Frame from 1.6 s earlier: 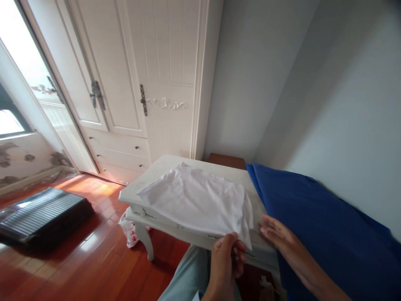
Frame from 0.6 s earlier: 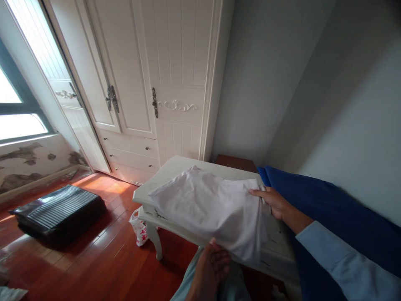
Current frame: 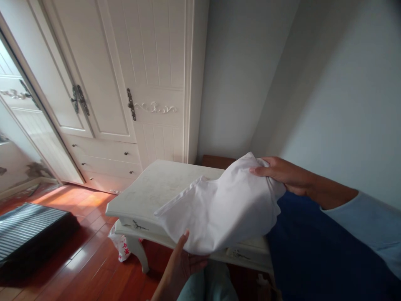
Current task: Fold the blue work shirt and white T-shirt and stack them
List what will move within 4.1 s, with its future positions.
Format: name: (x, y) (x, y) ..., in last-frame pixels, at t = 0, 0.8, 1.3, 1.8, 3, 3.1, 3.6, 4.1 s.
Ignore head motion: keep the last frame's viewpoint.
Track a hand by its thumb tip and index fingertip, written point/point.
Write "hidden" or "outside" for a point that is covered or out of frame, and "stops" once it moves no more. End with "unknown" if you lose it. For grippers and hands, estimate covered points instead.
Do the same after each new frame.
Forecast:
white T-shirt: (222, 207) (364, 246) (347, 163) (295, 217) (299, 218) (296, 216) stops
left hand: (188, 231)/(199, 237) (241, 206)/(242, 206) unknown
right hand: (246, 172)/(245, 167) outside outside (358, 246)/(338, 243) (364, 275)/(367, 273) outside (293, 174)/(293, 169) (278, 176)/(283, 174)

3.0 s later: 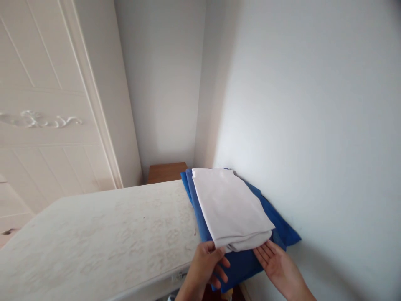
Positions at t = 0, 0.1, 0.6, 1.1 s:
left hand: (230, 245)/(225, 252) (227, 251)/(221, 264) (237, 235)/(232, 216) (239, 244)/(233, 219)
right hand: (261, 239)/(262, 236) (274, 238)/(274, 236) (219, 173)/(219, 168) (213, 175)/(217, 171)

